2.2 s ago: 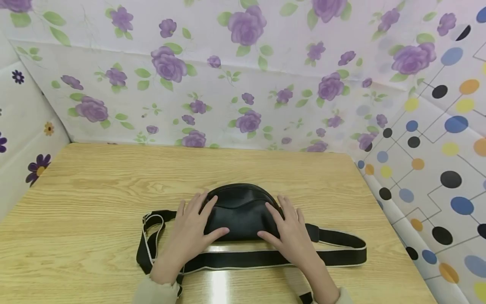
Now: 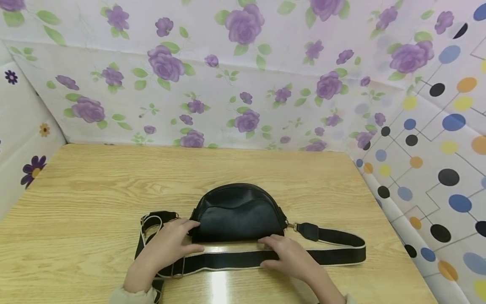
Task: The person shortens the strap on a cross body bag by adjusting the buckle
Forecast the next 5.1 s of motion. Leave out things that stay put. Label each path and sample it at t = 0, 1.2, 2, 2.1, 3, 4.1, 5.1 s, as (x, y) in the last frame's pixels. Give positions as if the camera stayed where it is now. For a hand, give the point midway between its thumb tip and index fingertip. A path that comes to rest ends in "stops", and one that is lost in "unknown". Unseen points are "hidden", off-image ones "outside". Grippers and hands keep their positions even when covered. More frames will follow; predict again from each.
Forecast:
black bag strap with white edges and buckle: (232, 260) (227, 267) (226, 270) (226, 269) (216, 259) (221, 245) (223, 246)
left hand: (201, 234) (182, 267) (180, 272) (181, 270) (202, 260) (217, 246) (221, 245)
right hand: (256, 251) (266, 264) (265, 278) (261, 277) (219, 249) (222, 239) (223, 241)

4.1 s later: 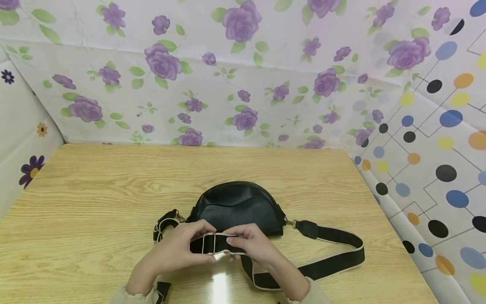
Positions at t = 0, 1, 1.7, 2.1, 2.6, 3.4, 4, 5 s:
left hand: (215, 244) (220, 243) stops

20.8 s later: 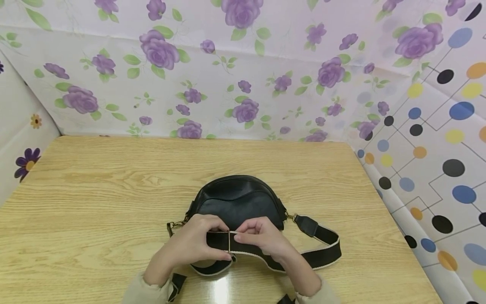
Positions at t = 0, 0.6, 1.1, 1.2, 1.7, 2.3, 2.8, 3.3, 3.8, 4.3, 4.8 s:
right hand: (233, 235) (242, 233) (234, 233) (232, 233) (232, 232) (242, 232) (236, 233) (234, 233) (244, 232) (243, 231) (236, 232)

